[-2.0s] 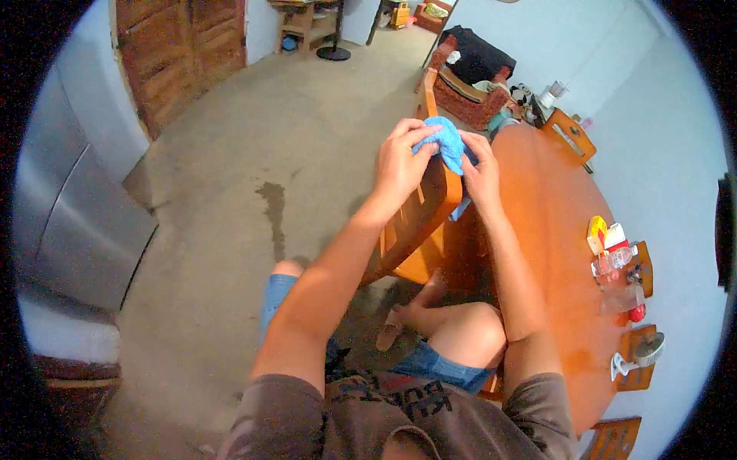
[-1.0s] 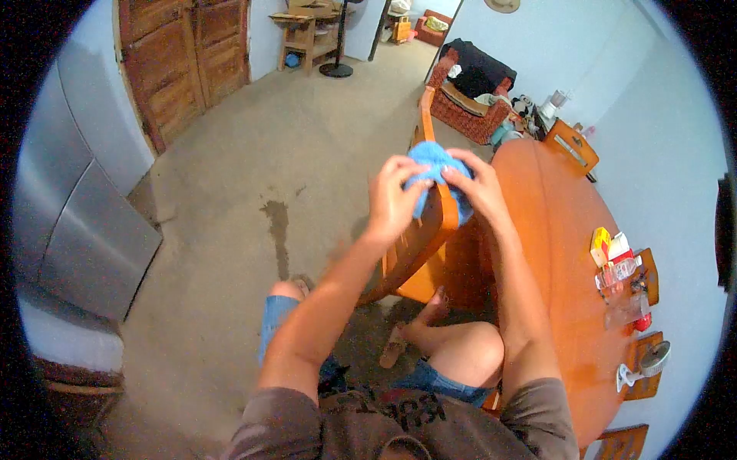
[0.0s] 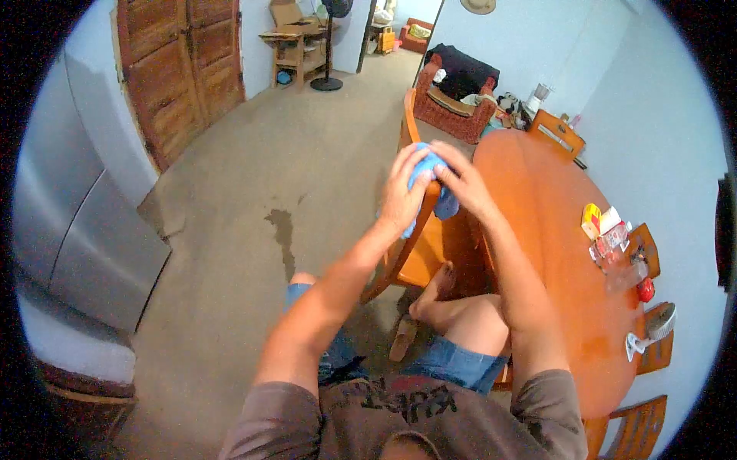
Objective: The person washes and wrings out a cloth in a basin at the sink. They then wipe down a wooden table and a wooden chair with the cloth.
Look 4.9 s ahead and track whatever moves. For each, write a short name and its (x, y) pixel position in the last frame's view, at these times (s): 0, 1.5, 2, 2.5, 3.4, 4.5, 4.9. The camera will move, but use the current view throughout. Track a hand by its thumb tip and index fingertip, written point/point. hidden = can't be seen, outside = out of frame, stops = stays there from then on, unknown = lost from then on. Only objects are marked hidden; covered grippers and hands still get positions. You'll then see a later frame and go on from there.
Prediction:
blue cloth: (427, 170) (407, 123) (406, 114) (412, 139) (408, 107) (416, 156) (418, 161)
left hand: (430, 171)/(427, 150) (404, 122)/(403, 105) (404, 112)/(400, 101) (412, 144)/(407, 123) (406, 92)/(406, 87) (406, 163)/(401, 140) (407, 164)/(404, 144)
right hand: (438, 166)/(434, 146) (415, 118)/(412, 108) (417, 109)/(414, 103) (424, 135)/(418, 123) (416, 92)/(414, 88) (428, 153)/(423, 139) (428, 151)/(421, 140)

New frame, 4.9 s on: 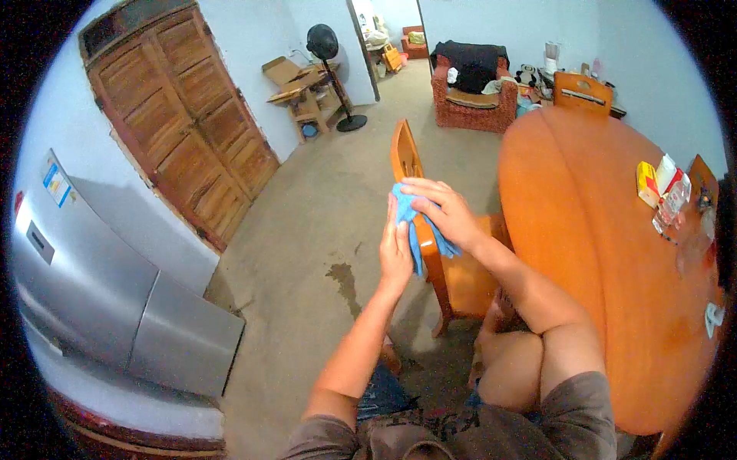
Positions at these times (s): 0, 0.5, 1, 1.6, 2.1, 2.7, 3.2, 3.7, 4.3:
blue cloth: (412, 213) (399, 175) (400, 180) (396, 155) (404, 195) (417, 201) (419, 214) (420, 234) (400, 171)
left hand: (403, 220)/(396, 196) (389, 183)/(386, 166) (392, 187)/(390, 172) (382, 161)/(392, 157) (397, 213)/(396, 203) (379, 186)/(377, 184) (384, 191)/(378, 179) (406, 213)/(398, 192) (403, 164)/(391, 148)
right hand: (415, 202)/(407, 189) (402, 174)/(408, 153) (416, 181)/(410, 163) (403, 160)/(407, 141) (426, 199)/(419, 179) (444, 175)/(433, 169) (455, 171)/(444, 157) (409, 221)/(403, 194) (410, 159)/(400, 150)

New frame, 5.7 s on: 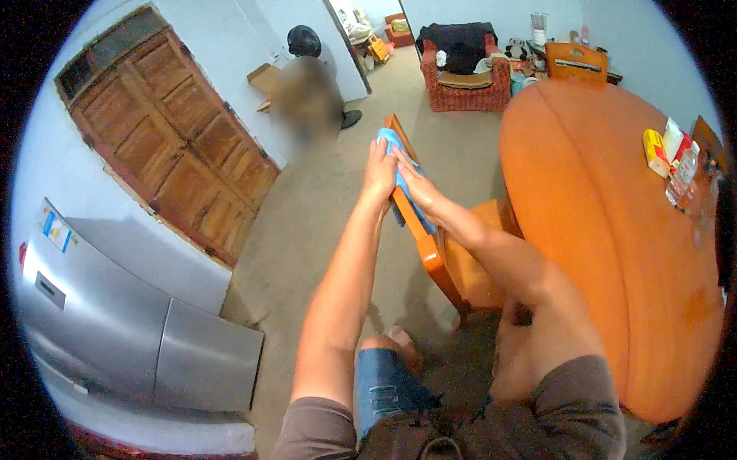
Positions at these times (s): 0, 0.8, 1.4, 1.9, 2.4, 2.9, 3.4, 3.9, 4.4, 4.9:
blue cloth: (396, 160) (412, 217) (403, 195) (393, 163) (393, 148) (399, 154) (410, 187) (413, 213) (418, 221) (406, 188)
left hand: (393, 152)/(384, 136) (417, 224)/(398, 194) (403, 188)/(386, 164) (390, 142)/(381, 129) (390, 126)/(386, 115) (393, 138)/(384, 127) (405, 174)/(387, 155) (411, 213)/(394, 186) (415, 217)/(400, 191) (399, 176)/(385, 156)
right hand: (399, 158)/(392, 145) (427, 222)/(410, 200) (412, 193)/(398, 172) (395, 144)/(388, 134) (394, 130)/(393, 119) (400, 148)/(396, 135) (416, 182)/(404, 164) (426, 213)/(409, 187) (424, 228)/(409, 194) (409, 181)/(399, 162)

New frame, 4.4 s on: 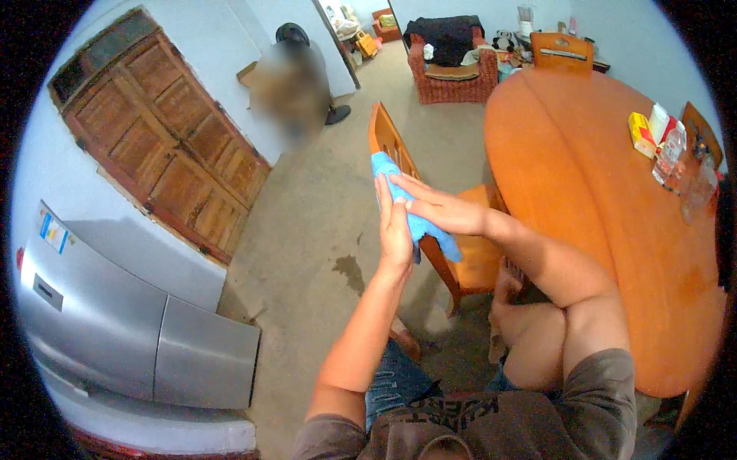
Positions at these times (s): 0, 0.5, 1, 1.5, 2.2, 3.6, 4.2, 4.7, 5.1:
blue cloth: (403, 199) (391, 170) (379, 148) (375, 139) (389, 174) (381, 155) (377, 135) (380, 138) (385, 154)
left hand: (400, 195)/(385, 172) (384, 158)/(371, 141) (373, 128)/(365, 117) (369, 123)/(364, 114) (387, 171)/(371, 149) (375, 140)/(362, 123) (374, 122)/(366, 110) (372, 118)/(370, 113) (380, 147)/(367, 130)
right hand: (408, 204)/(394, 174) (393, 163)/(384, 146) (379, 134)/(373, 122) (374, 125)/(372, 115) (396, 172)/(388, 153) (383, 146)/(376, 134) (376, 120)/(376, 111) (380, 130)/(379, 118) (390, 154)/(383, 138)

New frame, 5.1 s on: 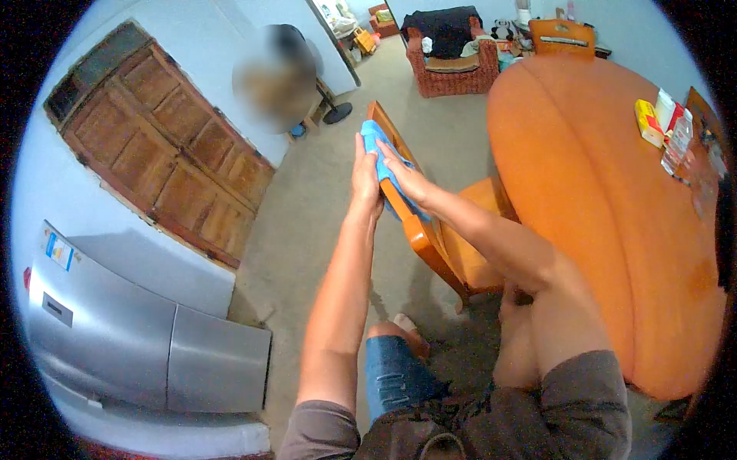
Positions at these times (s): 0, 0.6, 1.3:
blue cloth: (382, 156) (399, 199) (386, 177)
left hand: (377, 150)/(363, 132) (394, 200)/(377, 174) (379, 169)/(364, 150)
right hand: (388, 157)/(380, 140) (406, 203)/(392, 177) (384, 177)/(377, 151)

